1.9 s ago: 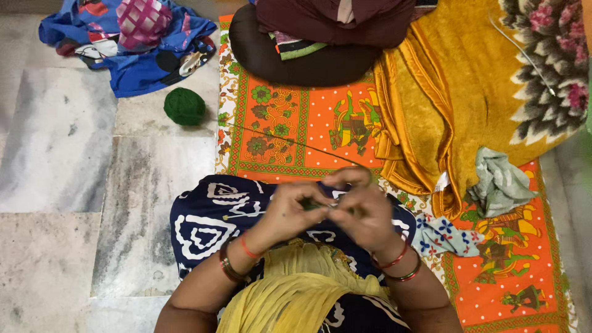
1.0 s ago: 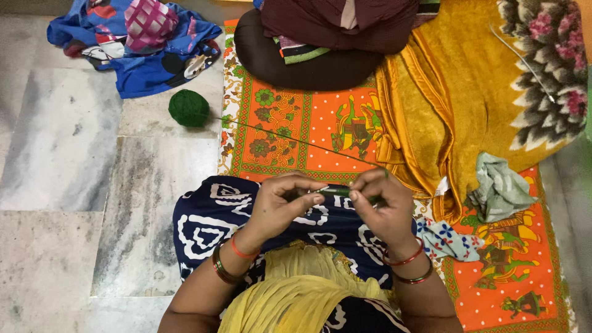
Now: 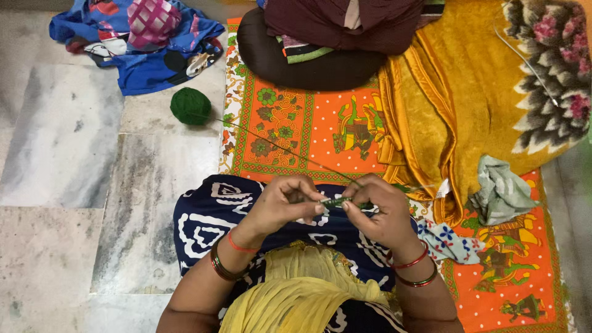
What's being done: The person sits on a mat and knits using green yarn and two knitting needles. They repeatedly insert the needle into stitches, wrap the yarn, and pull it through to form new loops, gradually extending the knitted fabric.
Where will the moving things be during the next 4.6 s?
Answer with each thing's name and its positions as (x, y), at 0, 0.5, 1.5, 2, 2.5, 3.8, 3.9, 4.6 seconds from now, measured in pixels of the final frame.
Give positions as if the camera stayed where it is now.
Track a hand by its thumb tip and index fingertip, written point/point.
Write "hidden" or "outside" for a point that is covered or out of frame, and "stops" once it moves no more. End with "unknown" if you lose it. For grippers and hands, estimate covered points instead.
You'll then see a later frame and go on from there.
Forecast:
knitting needle: (282, 197) (282, 194) (281, 202) (283, 205) (280, 206) (274, 204) (276, 207) (288, 208)
knitting needle: (381, 191) (387, 198) (383, 197) (384, 197) (383, 193) (394, 196) (379, 200) (369, 211)
green knitted fabric: (339, 203) (342, 195) (340, 195) (341, 196) (339, 200) (340, 199) (338, 204) (338, 215)
left hand: (321, 207)/(318, 201) (320, 202)/(325, 191) (325, 199)/(318, 193) (328, 204)/(332, 195) (328, 210)/(328, 202) (323, 208)/(324, 198) (329, 213)/(329, 204) (328, 214)/(331, 205)
right hand: (346, 206)/(356, 205) (353, 197)/(364, 204) (347, 201)/(358, 203) (347, 198)/(356, 200) (343, 204)/(354, 207) (347, 203)/(360, 209) (340, 209)/(351, 212) (329, 224)/(343, 225)

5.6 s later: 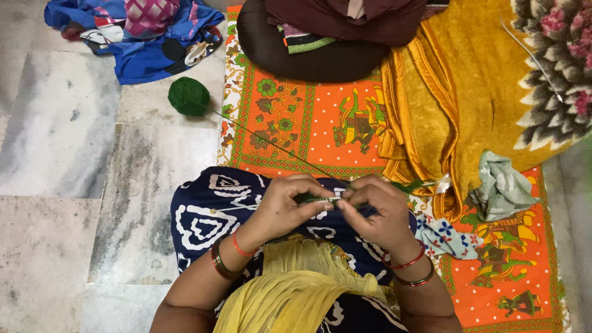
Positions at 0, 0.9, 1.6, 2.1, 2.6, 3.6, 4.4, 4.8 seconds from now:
knitting needle: (381, 190) (385, 195) (395, 195) (398, 195) (396, 193) (378, 193) (390, 196) (391, 195)

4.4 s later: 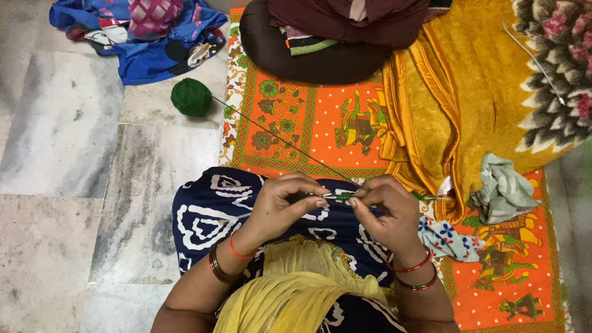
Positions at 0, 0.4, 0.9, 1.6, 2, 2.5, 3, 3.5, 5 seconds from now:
knitting needle: (390, 197) (392, 197) (380, 209) (382, 199) (384, 198) (374, 208) (373, 197) (371, 205) (385, 193)
green knitted fabric: (344, 196) (340, 201) (338, 211) (341, 198) (343, 196) (336, 210) (340, 202) (343, 221) (341, 194)
left hand: (321, 202)/(325, 194) (326, 209)/(327, 198) (324, 215)/(325, 207) (330, 204)/(333, 193) (326, 201)/(334, 189) (331, 214)/(330, 206) (322, 199)/(321, 195) (321, 210)/(325, 203) (326, 195)/(330, 186)
right hand: (352, 200)/(364, 204) (346, 205)/(359, 207) (344, 215)/(356, 217) (348, 198)/(358, 199) (354, 194)/(364, 200) (337, 210)/(347, 213) (352, 198)/(355, 202) (340, 207)/(352, 208) (351, 193)/(360, 197)

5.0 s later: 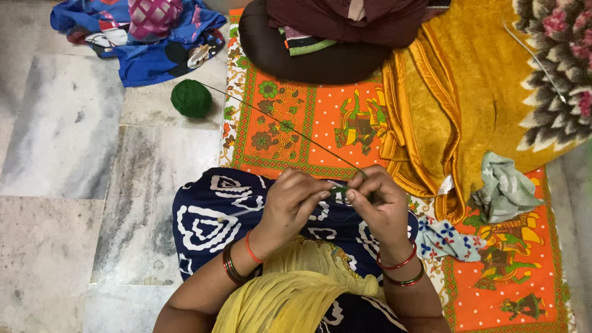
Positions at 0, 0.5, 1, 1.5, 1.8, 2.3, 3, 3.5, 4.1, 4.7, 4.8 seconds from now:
knitting needle: (384, 193) (387, 196) (391, 195) (369, 208) (372, 205) (384, 196) (370, 214) (384, 198) (375, 205) (383, 196) (382, 198)
green knitted fabric: (340, 194) (340, 195) (339, 197) (322, 210) (333, 214) (343, 197) (336, 211) (340, 197) (337, 205) (338, 198) (338, 199)
left hand: (325, 195)/(329, 187) (321, 201)/(327, 191) (317, 202)/(321, 195) (333, 219)/(331, 209) (320, 220)/(326, 208) (326, 202)/(332, 189) (329, 211)/(331, 200) (325, 203)/(322, 194) (333, 212)/(332, 204) (323, 202)/(314, 196) (325, 205)/(316, 199)
right hand: (350, 193)/(359, 198) (351, 196)/(361, 197) (348, 200)/(360, 201) (328, 216)/(340, 214) (340, 213)/(353, 214) (356, 194)/(365, 198) (337, 229)/(350, 231) (351, 199)/(362, 201) (341, 214)/(349, 213) (350, 202)/(360, 203) (348, 202)/(357, 203)

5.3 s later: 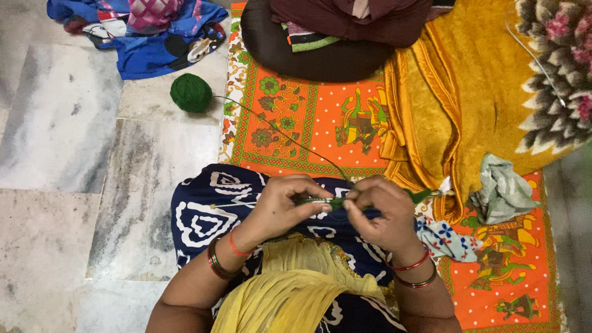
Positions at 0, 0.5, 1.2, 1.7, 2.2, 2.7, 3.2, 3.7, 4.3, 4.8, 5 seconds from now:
knitting needle: (387, 195) (377, 202) (394, 194) (369, 212) (384, 195) (393, 195) (376, 200) (376, 203) (382, 193) (389, 193) (379, 194)
green knitted fabric: (339, 203) (337, 210) (345, 197) (338, 216) (338, 194) (342, 198) (336, 204) (341, 207) (338, 196) (339, 198) (335, 204)
right hand: (347, 201)/(358, 207) (343, 211)/(360, 215) (357, 196)/(367, 205) (325, 228)/(339, 229) (348, 198)/(356, 200) (352, 199)/(364, 208) (337, 211)/(350, 213) (350, 207)/(355, 209) (346, 199)/(355, 198) (348, 196)/(358, 203) (337, 208)/(348, 210)

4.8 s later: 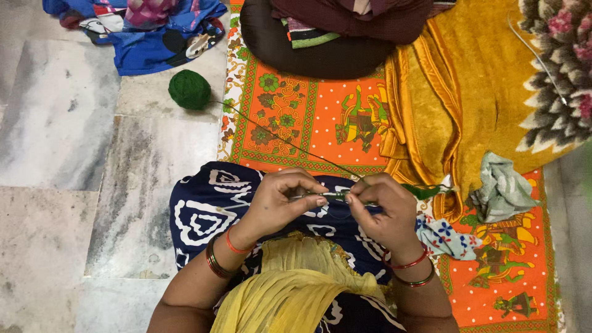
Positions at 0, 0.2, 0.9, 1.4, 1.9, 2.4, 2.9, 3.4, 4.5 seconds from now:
knitting needle: (391, 191) (381, 192) (378, 182) (387, 191) (387, 188) (388, 192) (374, 192) (379, 192) (374, 200)
green knitted fabric: (340, 195) (336, 201) (335, 196) (344, 191) (337, 196) (338, 199) (342, 205) (338, 204) (338, 209)
left hand: (322, 202)/(323, 193) (330, 208)/(328, 200) (319, 202)/(318, 196) (323, 198)/(329, 185) (325, 203)/(327, 194) (323, 202)/(327, 195) (328, 209)/(329, 202) (320, 211)/(326, 202) (330, 217)/(331, 206)
right hand: (349, 193)/(360, 201) (338, 205)/(349, 207) (343, 199)/(354, 200) (356, 190)/(365, 194) (341, 200)/(352, 202) (347, 198)/(361, 199) (341, 218)/(351, 216) (347, 205)/(360, 209) (340, 214)/(353, 217)

